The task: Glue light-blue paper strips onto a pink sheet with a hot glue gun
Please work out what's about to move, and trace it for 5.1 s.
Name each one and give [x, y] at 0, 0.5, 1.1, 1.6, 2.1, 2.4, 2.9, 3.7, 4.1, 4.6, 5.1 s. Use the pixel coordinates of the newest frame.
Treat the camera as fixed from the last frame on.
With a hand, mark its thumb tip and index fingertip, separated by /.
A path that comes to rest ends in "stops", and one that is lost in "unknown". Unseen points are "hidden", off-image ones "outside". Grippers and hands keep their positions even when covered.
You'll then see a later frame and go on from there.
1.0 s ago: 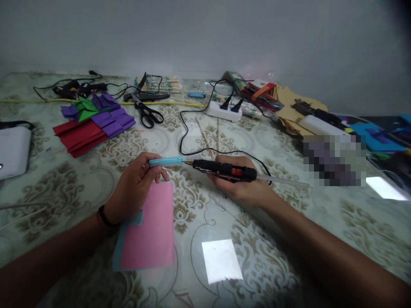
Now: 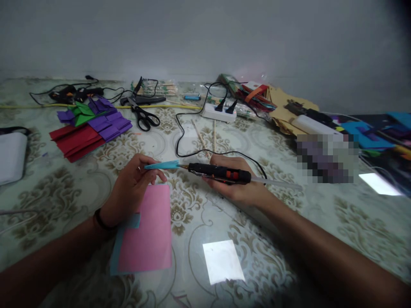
black hot glue gun: [220, 173] [217, 171] [213, 160] [196, 168] [198, 163] stops
folded light-blue paper strip: [162, 165] [162, 165] [161, 163] [164, 166] [178, 183] [183, 186] [183, 188] [178, 179] [178, 176] [183, 186] [183, 189]
left hand: [160, 170]/[155, 167] [160, 169]/[156, 167] [159, 168]/[154, 166] [160, 170]/[158, 170] [171, 189]/[169, 192] [173, 189]/[170, 196] [173, 190]/[166, 198] [168, 180]/[163, 186] [167, 177]/[163, 184] [172, 189]/[168, 192] [171, 189]/[167, 195]
right hand: [203, 178]/[215, 183] [201, 179]/[214, 182] [203, 172]/[211, 167] [198, 180]/[198, 160] [177, 188]/[179, 187] [178, 189]/[181, 191] [181, 187]/[183, 190] [186, 181]/[191, 187] [187, 179]/[193, 186] [184, 186]/[185, 188] [182, 190]/[183, 192]

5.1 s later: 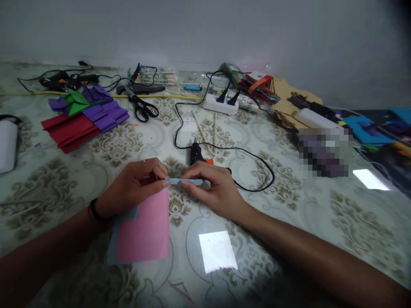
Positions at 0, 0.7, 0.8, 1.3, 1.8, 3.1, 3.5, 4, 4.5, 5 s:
folded light-blue paper strip: [182, 181] [174, 173] [172, 173] [169, 172] [170, 175] [169, 166] [167, 165] [170, 169] [166, 163] [172, 173]
left hand: [169, 181]/[165, 188] [163, 169]/[159, 173] [162, 167]/[159, 171] [163, 168]/[156, 178] [167, 179]/[162, 187] [159, 164]/[159, 180] [158, 163]/[157, 179] [161, 167]/[159, 182] [158, 162]/[156, 179] [163, 171]/[162, 185]
right hand: [181, 182]/[181, 184] [182, 176]/[189, 182] [180, 178]/[188, 184] [180, 179]/[186, 186] [173, 189]/[187, 198] [185, 174]/[188, 182] [192, 166]/[192, 179] [184, 175]/[189, 186] [196, 169]/[201, 187] [190, 167]/[198, 173]

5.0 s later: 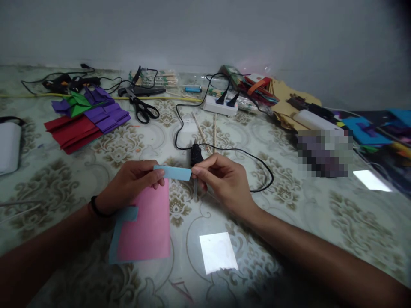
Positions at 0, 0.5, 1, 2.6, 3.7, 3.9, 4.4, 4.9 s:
folded light-blue paper strip: [173, 173] [176, 184] [174, 182] [170, 188] [163, 179] [161, 180] [167, 183] [167, 193]
left hand: [164, 171]/[163, 185] [168, 182]/[161, 196] [165, 177]/[161, 190] [168, 185]/[166, 189] [160, 170]/[152, 179] [161, 171]/[150, 179] [167, 179]/[157, 186] [170, 195]/[168, 197]
right hand: [191, 167]/[198, 173] [191, 168]/[193, 185] [184, 180]/[185, 188] [182, 179]/[183, 194] [178, 189]/[181, 199] [183, 182]/[181, 190] [174, 193]/[177, 196] [174, 199]/[180, 207]

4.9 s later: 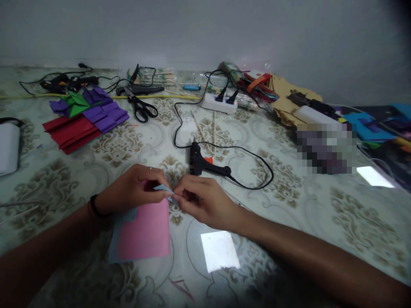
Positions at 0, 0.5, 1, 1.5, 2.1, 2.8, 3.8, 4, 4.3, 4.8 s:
folded light-blue paper strip: [166, 192] [165, 191] [166, 184] [169, 179] [170, 176] [167, 184] stops
left hand: [169, 194]/[167, 196] [166, 189]/[162, 192] [167, 184]/[159, 189] [167, 183]/[155, 188] [164, 173]/[160, 191] [161, 173]/[153, 187] [164, 173]/[160, 185] [165, 175]/[158, 187] [165, 174]/[159, 187] [163, 171]/[160, 190]
right hand: [173, 198]/[179, 205] [172, 196]/[179, 202] [170, 196]/[181, 202] [175, 189]/[190, 199] [176, 180]/[186, 191] [173, 195]/[184, 203] [174, 193]/[187, 201] [173, 193]/[188, 203] [173, 191]/[185, 204] [170, 195]/[185, 203]

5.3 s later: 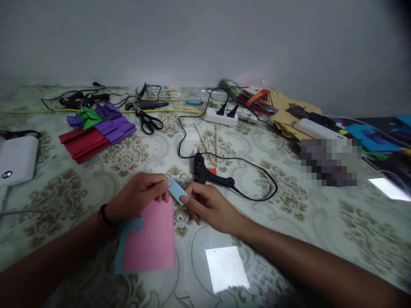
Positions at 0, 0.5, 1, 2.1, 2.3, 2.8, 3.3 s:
folded light-blue paper strip: [177, 191] [182, 190] [170, 218] [145, 216] [140, 222] [142, 219] [138, 220]
light-blue paper tab strip: [134, 225] [134, 225] [100, 226] [133, 220] [128, 219] [126, 220] [117, 231]
left hand: [171, 183]/[166, 201] [152, 161]/[166, 172] [108, 239]/[118, 202] [135, 222]/[141, 215] [131, 222]/[136, 213] [128, 221]/[137, 213] [120, 226]/[134, 213]
right hand: [178, 198]/[187, 206] [180, 199]/[185, 200] [166, 226]/[154, 220] [150, 206]/[146, 209] [146, 211]/[141, 213] [146, 213]/[143, 208] [178, 224]/[175, 222]

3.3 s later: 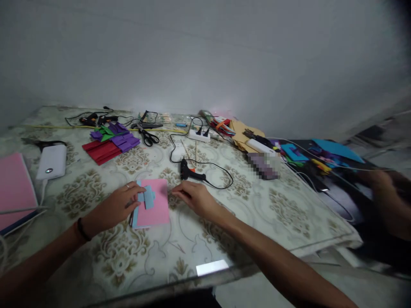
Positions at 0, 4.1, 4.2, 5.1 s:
folded light-blue paper strip: [149, 197] [121, 202] stops
light-blue paper tab strip: [141, 197] [128, 199] stops
right hand: [174, 193]/[172, 195] [262, 177]/[275, 172] [264, 177]/[274, 173] [249, 141]/[246, 141]

